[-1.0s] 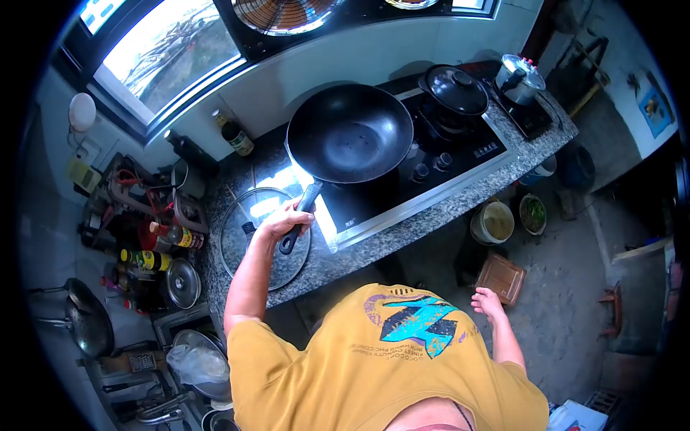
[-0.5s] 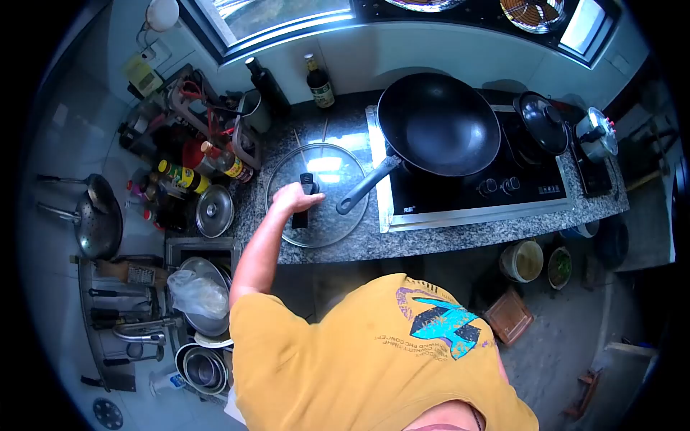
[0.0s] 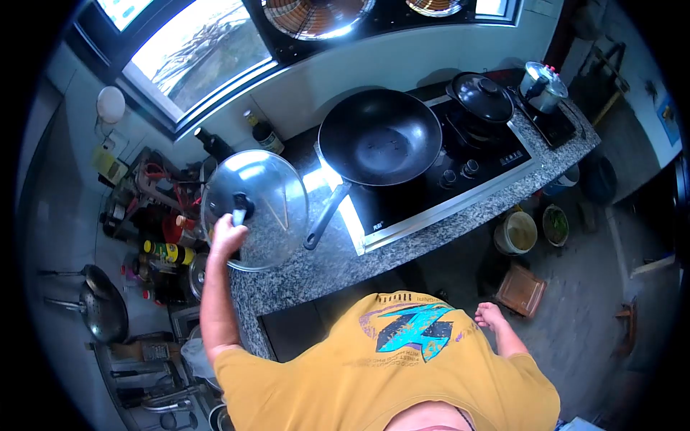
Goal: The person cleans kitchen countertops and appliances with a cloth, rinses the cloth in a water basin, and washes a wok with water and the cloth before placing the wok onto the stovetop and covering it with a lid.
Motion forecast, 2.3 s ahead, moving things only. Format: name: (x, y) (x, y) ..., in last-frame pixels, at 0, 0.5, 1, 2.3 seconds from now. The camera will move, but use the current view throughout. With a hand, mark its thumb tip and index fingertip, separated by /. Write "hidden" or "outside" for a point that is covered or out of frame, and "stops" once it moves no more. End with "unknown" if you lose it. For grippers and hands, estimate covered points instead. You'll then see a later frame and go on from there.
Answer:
round glass lid with black handle: (254, 209) (344, 125) (396, 130) hidden
left hand: (242, 229)/(238, 228) (316, 126)/(313, 122) (363, 120)/(360, 119) (609, 329)/(608, 327)
right hand: (478, 310)/(478, 306) (477, 335)/(478, 331) (477, 375)/(476, 374) (582, 368)/(577, 370)

